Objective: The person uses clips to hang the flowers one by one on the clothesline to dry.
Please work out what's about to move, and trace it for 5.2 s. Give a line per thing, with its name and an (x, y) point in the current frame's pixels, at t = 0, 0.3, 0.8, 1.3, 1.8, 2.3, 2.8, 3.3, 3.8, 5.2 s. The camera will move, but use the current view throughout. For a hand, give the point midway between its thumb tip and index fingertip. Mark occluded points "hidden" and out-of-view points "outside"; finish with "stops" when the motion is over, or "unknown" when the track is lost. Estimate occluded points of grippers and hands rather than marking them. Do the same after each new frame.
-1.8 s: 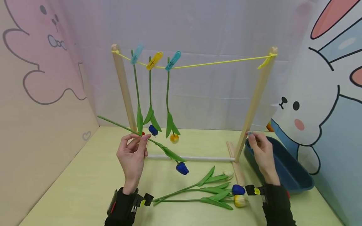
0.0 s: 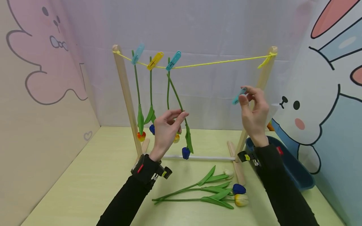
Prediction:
blue tulip: (185, 117) (186, 114) (188, 108) (188, 103) stops
light blue clip: (239, 97) (237, 92) (230, 83) (215, 67) (202, 58) (196, 58) (194, 58) (192, 61) (191, 63) (192, 65)
left hand: (185, 115) (188, 112) (190, 107) (190, 103) (192, 99) (192, 98) (191, 98) (191, 98) (190, 98) (186, 175)
right hand: (240, 91) (238, 86) (231, 77) (215, 63) (203, 51) (197, 50) (195, 48) (191, 53) (191, 53) (246, 125)

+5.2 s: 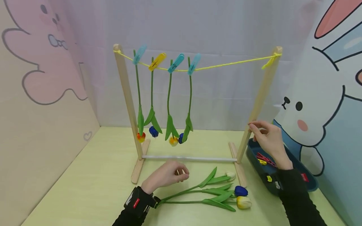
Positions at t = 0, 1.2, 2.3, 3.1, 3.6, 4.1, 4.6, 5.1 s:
yellow clip: (262, 162) (262, 162) hidden hidden (268, 167) (268, 158) (268, 145) (254, 140)
left hand: (188, 177) (183, 191) stops
right hand: (248, 126) (261, 155) (260, 161) (261, 163) (260, 163) (259, 151) (262, 139) (249, 140)

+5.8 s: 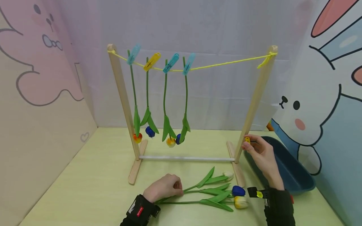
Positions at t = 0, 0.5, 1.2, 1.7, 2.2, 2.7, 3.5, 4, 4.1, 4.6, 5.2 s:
blue tulip: (200, 191) (200, 191) (200, 189) (197, 185) (195, 176) (191, 171) (188, 169) (187, 164) (187, 163) (186, 158) (186, 156)
left hand: (182, 194) (181, 194) (180, 193) (180, 186) (179, 177) (178, 173) (174, 170) (173, 166) (173, 165) (174, 161) (170, 154)

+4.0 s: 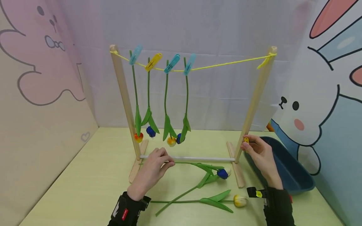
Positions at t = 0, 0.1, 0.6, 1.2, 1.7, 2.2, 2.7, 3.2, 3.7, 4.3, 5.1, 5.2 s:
blue tulip: (188, 163) (188, 163) (187, 158) (187, 156) (182, 153) (175, 148) (173, 146) (176, 141) (189, 131) (197, 121) (200, 111) (201, 110)
yellow clip: (246, 141) (246, 141) (246, 140) (247, 140) (247, 140) (246, 140) (246, 139) (246, 137) (246, 135) (244, 123) (236, 103) (236, 100)
left hand: (173, 166) (174, 165) (174, 160) (170, 154) (168, 150) (164, 146) (162, 145) (175, 141) (187, 131) (195, 119) (199, 109) (199, 108)
right hand: (242, 141) (242, 141) (242, 141) (243, 141) (242, 141) (242, 141) (243, 140) (244, 137) (245, 133) (246, 120) (238, 99) (238, 97)

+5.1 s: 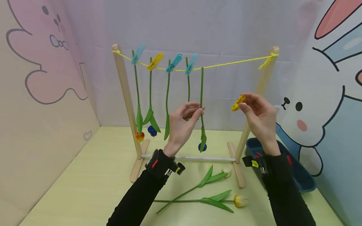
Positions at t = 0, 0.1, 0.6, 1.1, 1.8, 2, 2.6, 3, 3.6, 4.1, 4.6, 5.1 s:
blue tulip: (202, 111) (202, 110) (204, 105) (205, 102) (204, 101) (204, 100) (204, 100) (204, 100) (204, 100) (201, 102) stops
yellow clip: (238, 103) (237, 101) (233, 88) (228, 74) (219, 60) (214, 61) (211, 64) stops
left hand: (200, 109) (201, 108) (203, 103) (204, 99) (204, 97) (204, 97) (204, 96) (204, 96) (204, 97) (202, 101) (198, 139) (188, 180)
right hand: (240, 100) (239, 97) (236, 85) (230, 69) (223, 50) (220, 50) (213, 53) (212, 54) (210, 55) (215, 55) (248, 93) (265, 141)

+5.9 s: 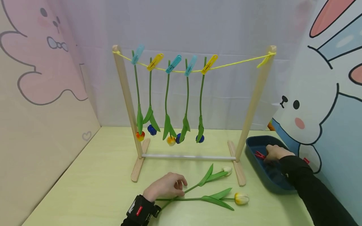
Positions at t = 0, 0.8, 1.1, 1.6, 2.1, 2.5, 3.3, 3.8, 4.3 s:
purple clip: hidden hidden hidden (271, 161) (275, 162) (271, 156) (248, 149) (226, 150) (227, 147)
right hand: (266, 159) (265, 159) (266, 159) (270, 162) (273, 163) (268, 157) (246, 150) (226, 154) (224, 148)

